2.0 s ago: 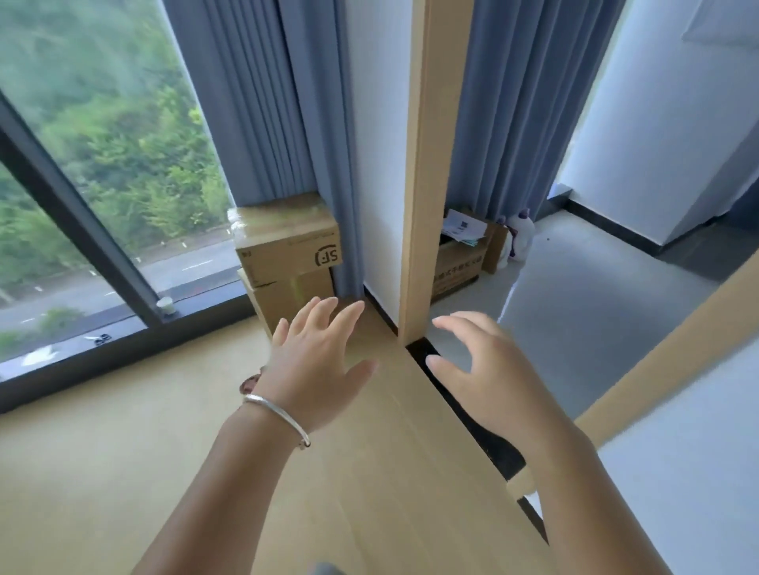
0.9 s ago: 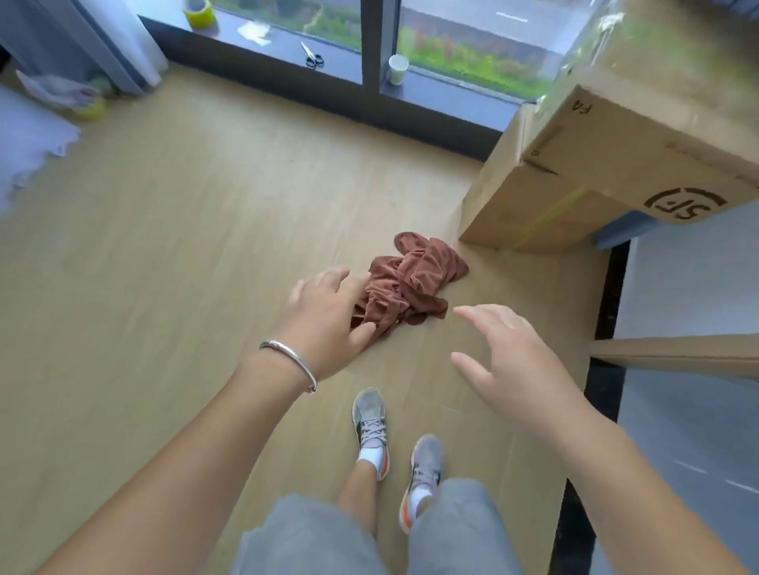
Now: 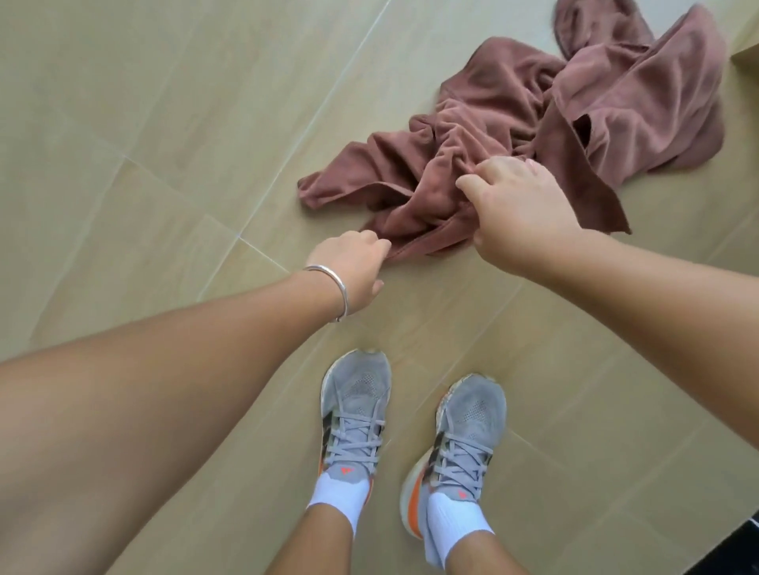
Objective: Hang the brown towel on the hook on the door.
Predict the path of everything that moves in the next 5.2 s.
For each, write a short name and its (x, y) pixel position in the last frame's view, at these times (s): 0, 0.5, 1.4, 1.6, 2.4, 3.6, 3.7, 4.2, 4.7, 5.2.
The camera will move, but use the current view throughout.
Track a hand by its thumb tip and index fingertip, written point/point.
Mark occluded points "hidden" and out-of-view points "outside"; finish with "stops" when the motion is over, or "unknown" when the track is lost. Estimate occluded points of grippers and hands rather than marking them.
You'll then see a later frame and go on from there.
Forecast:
brown towel: (465, 148) (507, 89) hidden hidden outside (106, 452) (113, 445) outside hidden hidden
left hand: (382, 277)/(380, 251) (336, 254)/(341, 244) unknown
right hand: (486, 222)/(470, 190) (556, 206)/(529, 194) unknown

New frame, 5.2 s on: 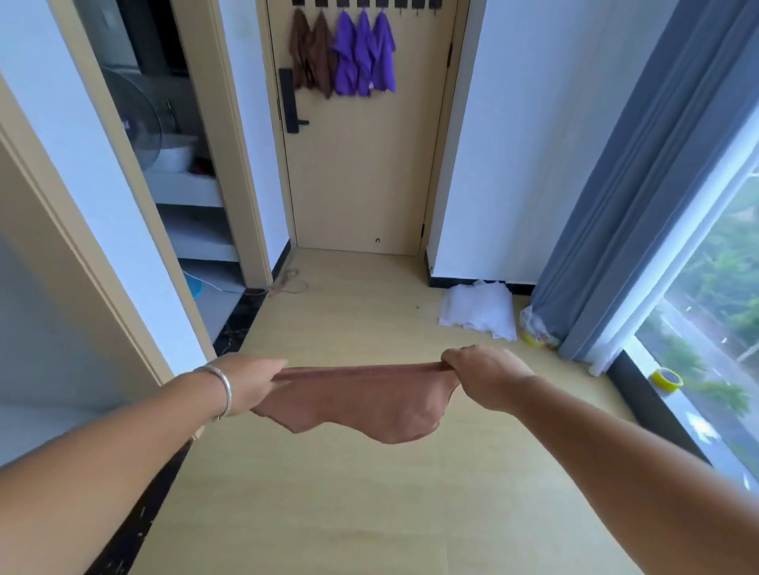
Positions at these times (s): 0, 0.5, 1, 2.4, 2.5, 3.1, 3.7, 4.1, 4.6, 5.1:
brown towel: (365, 400) (439, 253) hidden (375, 45) (389, 38) (405, 54) (373, 38) (367, 38) (387, 36) (395, 34)
left hand: (289, 377)/(279, 385) (278, 159)/(254, 195) outside/(330, 31) (316, 41)/(311, 63) (326, 34)/(324, 54) (350, 38)/(347, 54) (338, 40)/(335, 51) (338, 45)/(335, 55) (356, 30)/(356, 39) (370, 34)/(370, 40)
right hand: (469, 366)/(452, 369) (576, 147)/(563, 174) outside/(671, 31) (448, 36)/(445, 53) (452, 28)/(449, 44) (448, 43)/(446, 57) (417, 34)/(416, 47) (410, 40)/(408, 52) (420, 29)/(416, 38) (428, 33)/(422, 42)

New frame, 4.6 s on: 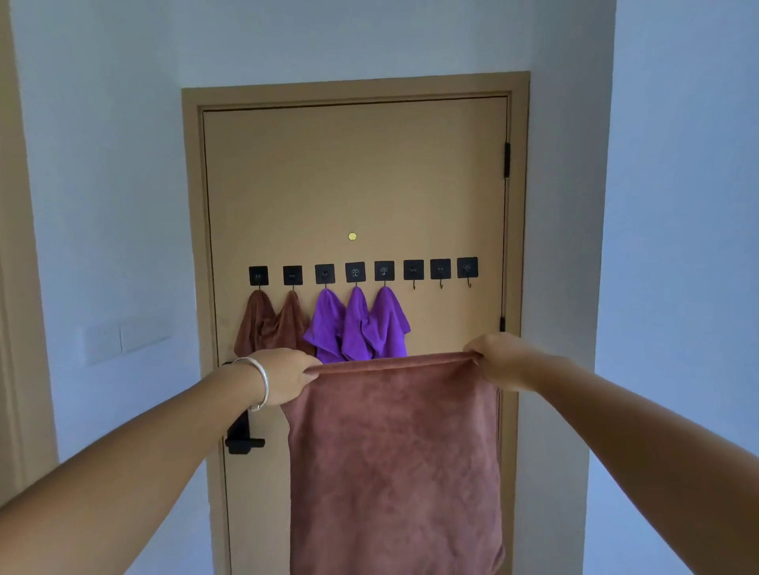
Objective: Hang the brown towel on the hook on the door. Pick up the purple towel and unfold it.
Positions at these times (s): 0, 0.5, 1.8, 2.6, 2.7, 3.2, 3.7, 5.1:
brown towel: (396, 468) (418, 377) (402, 301) (418, 316) (415, 311) (395, 302) (395, 302) hidden
left hand: (317, 369)/(319, 383) (361, 342)/(362, 348) (388, 287)/(395, 285) (405, 318)/(403, 317) (408, 302)/(406, 304) (459, 294)/(467, 276) (542, 330)/(562, 303) unknown
right hand: (478, 356)/(470, 372) (480, 332)/(469, 346) (438, 286)/(429, 276) (423, 325)/(418, 319) (428, 319)/(426, 319) (496, 300)/(493, 299) (601, 358)/(587, 343) unknown

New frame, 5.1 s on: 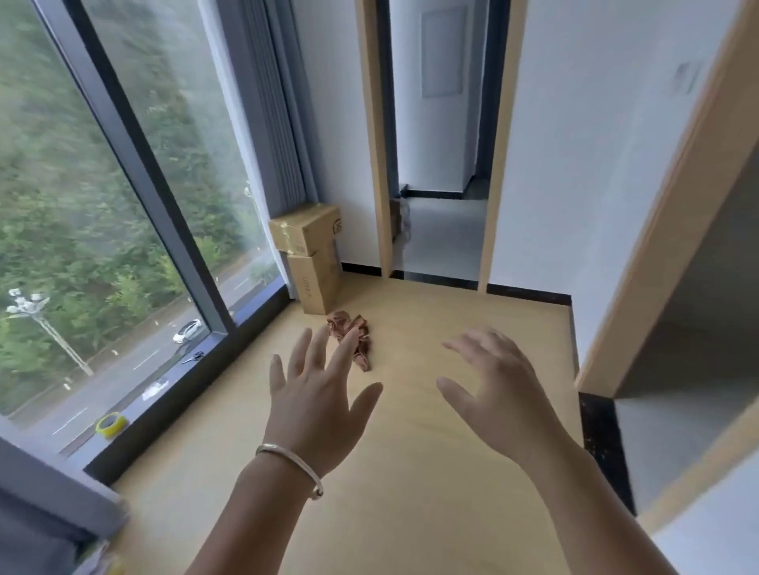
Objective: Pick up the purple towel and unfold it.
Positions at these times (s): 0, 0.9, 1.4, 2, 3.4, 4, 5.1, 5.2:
left hand: (379, 376)/(355, 320) (403, 277)/(397, 248) (438, 238)/(430, 216) (497, 185)/(487, 169) (487, 139)/(477, 129) (448, 140)/(435, 134) (347, 188)/(332, 190) (345, 198)/(331, 201)
right hand: (440, 375)/(440, 336) (435, 287)/(442, 268) (468, 245)/(478, 227) (515, 194)/(520, 180) (499, 141)/(498, 133) (456, 141)/(451, 135) (351, 188)/(338, 185) (350, 198)/(336, 197)

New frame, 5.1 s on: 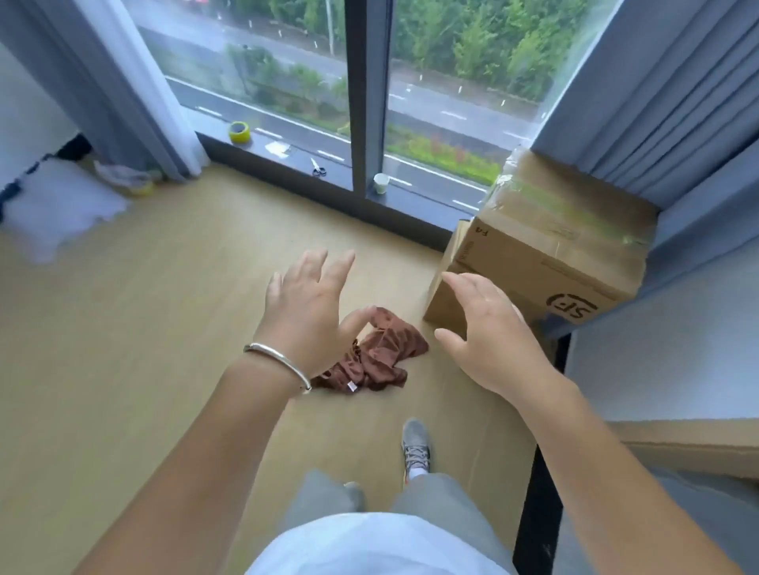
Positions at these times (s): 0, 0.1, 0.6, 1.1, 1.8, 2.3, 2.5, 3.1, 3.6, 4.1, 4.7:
brown towel: (359, 371) (359, 371) (359, 371) (359, 371) (333, 371) (233, 331) (144, 319) (147, 379) (254, 417) (259, 418) (259, 411)
left hand: (372, 301)/(349, 245) (367, 303)/(341, 256) (332, 365)/(317, 341) (309, 391)/(303, 372) (290, 383)/(293, 382) (148, 350)/(153, 345) (41, 344)/(50, 339) (105, 457)/(118, 443) (253, 488)/(256, 488) (207, 451)/(206, 448) (290, 453)/(263, 446)
right hand: (439, 324)/(443, 268) (431, 328)/(432, 275) (387, 362)/(378, 332) (341, 379)/(332, 366) (342, 358)/(338, 356) (236, 280)/(229, 284) (169, 255)/(163, 259) (207, 339)/(212, 341) (311, 391)/(316, 391) (261, 365)/(261, 366) (305, 415)/(284, 398)

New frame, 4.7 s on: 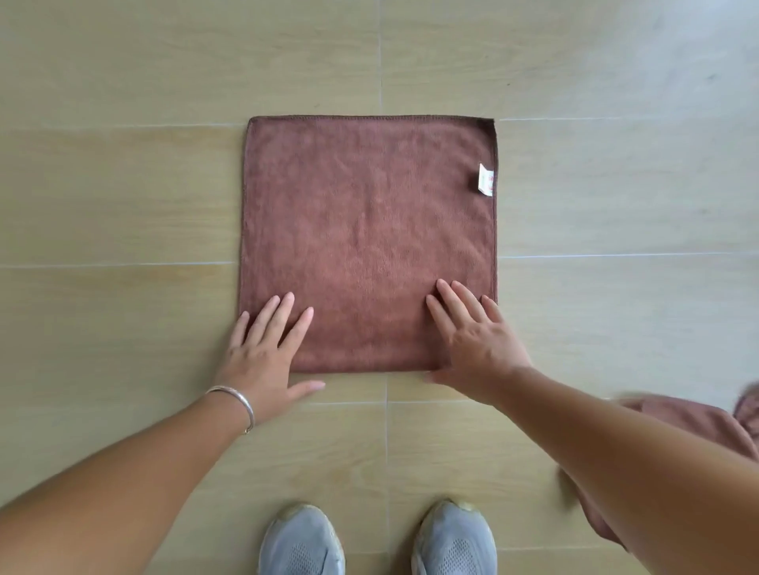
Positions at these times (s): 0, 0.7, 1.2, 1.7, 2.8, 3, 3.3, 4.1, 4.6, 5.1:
brown towel: (370, 243) (370, 213) hidden hidden hidden hidden hidden hidden hidden hidden
left hand: (321, 381)/(307, 308) (189, 281)/(228, 257) unknown
right hand: (421, 371)/(432, 292) (544, 283)/(515, 266) unknown

